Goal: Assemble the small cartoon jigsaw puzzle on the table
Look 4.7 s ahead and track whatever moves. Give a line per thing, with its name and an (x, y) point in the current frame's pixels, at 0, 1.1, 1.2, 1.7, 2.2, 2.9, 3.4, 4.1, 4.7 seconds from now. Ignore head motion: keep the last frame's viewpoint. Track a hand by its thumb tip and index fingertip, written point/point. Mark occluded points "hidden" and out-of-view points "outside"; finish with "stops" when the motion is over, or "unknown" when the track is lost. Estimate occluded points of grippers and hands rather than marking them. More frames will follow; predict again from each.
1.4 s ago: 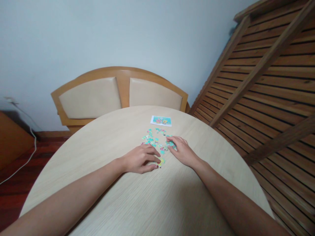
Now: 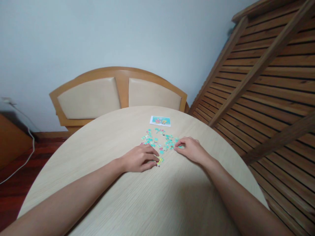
left hand: (156, 164)/(159, 164) (155, 164)/(162, 164) (155, 164)/(162, 164) (156, 165)/(164, 159) (157, 167)/(164, 161) (156, 162)/(162, 160) (157, 164)/(163, 154) (157, 166)/(164, 164) (157, 167)/(162, 163)
right hand: (175, 147)/(176, 147) (178, 149)/(174, 149) (174, 148)/(172, 147) (170, 148)/(168, 143) (169, 146)/(166, 141) (169, 148)/(166, 145) (170, 146)/(168, 147) (167, 149)/(166, 146) (176, 148)/(169, 143)

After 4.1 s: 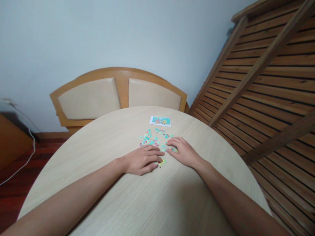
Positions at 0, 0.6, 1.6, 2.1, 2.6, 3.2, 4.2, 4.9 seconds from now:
teal puzzle piece with black mark: hidden hidden hidden (161, 147) (162, 148) (163, 151) (162, 160) (162, 165)
left hand: (157, 167)/(164, 164) (157, 167)/(162, 163) (156, 168)/(163, 162) (155, 158)/(159, 152) (156, 162)/(162, 159) (155, 161)/(159, 161) stops
right hand: (167, 149)/(166, 146) (176, 148)/(169, 143) (166, 154)/(161, 149) (165, 155)/(163, 148) (165, 153)/(160, 149) (163, 150)/(163, 152) (162, 164)/(159, 160) (162, 167)/(162, 170)

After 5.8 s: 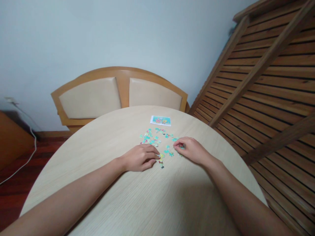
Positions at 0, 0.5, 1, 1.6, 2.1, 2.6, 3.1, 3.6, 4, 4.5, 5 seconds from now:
left hand: (155, 161)/(161, 161) (158, 166)/(163, 165) (158, 166)/(162, 165) (154, 150)/(155, 150) (151, 148)/(153, 146) (149, 148)/(152, 146) (146, 144)/(148, 143) (144, 143)/(146, 139) (145, 143)/(146, 140) (144, 143)/(146, 141) (153, 151)/(155, 150)
right hand: (175, 147)/(173, 148) (173, 156)/(170, 155) (168, 153)/(164, 147) (163, 157)/(158, 146) (162, 151)/(160, 147) (169, 141)/(168, 144) (169, 142)/(170, 145) (169, 143)/(169, 145) (170, 143)/(169, 145) (171, 143)/(169, 145) (168, 145)/(166, 146)

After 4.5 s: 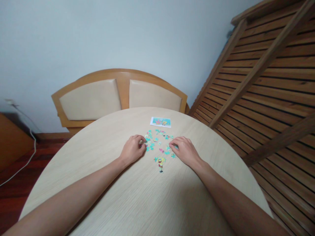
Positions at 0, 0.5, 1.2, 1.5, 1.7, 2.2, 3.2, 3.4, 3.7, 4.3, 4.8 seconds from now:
small teal puzzle piece: hidden hidden (173, 156) (173, 156) (173, 156) (173, 156) (173, 156) (171, 153) (174, 153) (169, 166) (168, 167)
left hand: (144, 144)/(146, 143) (153, 153)/(155, 151) (157, 165)/(162, 165) (156, 161)/(159, 163) (156, 159)/(160, 158) (156, 160)/(161, 160) (156, 166)/(160, 166) (156, 164)/(159, 166) (157, 164)/(159, 165) (156, 167)/(161, 169) (155, 167)/(161, 168)
right hand: (171, 145)/(169, 146) (168, 147)/(167, 148) (177, 149)/(178, 150) (177, 153)/(178, 150) (179, 145)/(177, 142) (175, 146)/(172, 139) (172, 150)/(169, 150) (170, 155)/(168, 153) (174, 154)/(173, 154) (170, 164)/(170, 167) (170, 169)/(166, 166)

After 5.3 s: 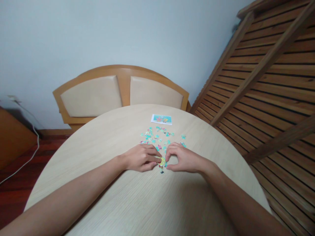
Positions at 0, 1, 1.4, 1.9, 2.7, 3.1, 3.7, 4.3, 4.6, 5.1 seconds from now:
teal and green puzzle piece: hidden (181, 153) (181, 151) (174, 158) (168, 161) stops
left hand: (157, 164)/(162, 165) (159, 169)/(166, 167) (159, 171)/(162, 167) (159, 173)/(162, 167) (158, 172)/(163, 168) (158, 172)/(163, 168) (158, 172)/(163, 168) (157, 170)/(162, 166) (154, 151)/(158, 151) (156, 154)/(161, 153)
right hand: (168, 167)/(167, 163) (185, 140)/(184, 142) (181, 153)/(182, 152) (172, 158)/(176, 158) (171, 164)/(170, 160) (168, 164)/(168, 161) (168, 163)/(167, 161) (173, 157)/(171, 158) (179, 151)/(178, 153) (170, 151)/(167, 152)

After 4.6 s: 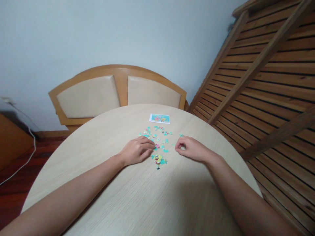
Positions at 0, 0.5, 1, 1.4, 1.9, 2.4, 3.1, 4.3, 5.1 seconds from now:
turquoise puzzle piece: (165, 151) (167, 149) (161, 151) (163, 152) (164, 155) (165, 156) (164, 157) (164, 157) (167, 155)
left hand: (153, 150)/(156, 149) (155, 153)/(160, 152) (156, 162)/(162, 162) (156, 163)/(161, 163) (156, 164)/(162, 163) (156, 163)/(161, 163) (156, 164)/(162, 163) (142, 140)/(144, 137) (147, 141)/(146, 140)
right hand: (177, 149)/(176, 151) (169, 150)/(166, 150) (168, 151)/(164, 150) (165, 153)/(160, 150) (166, 155)/(166, 153) (166, 154)/(164, 154) (166, 156)/(164, 156) (163, 162)/(161, 157) (175, 144)/(171, 141)

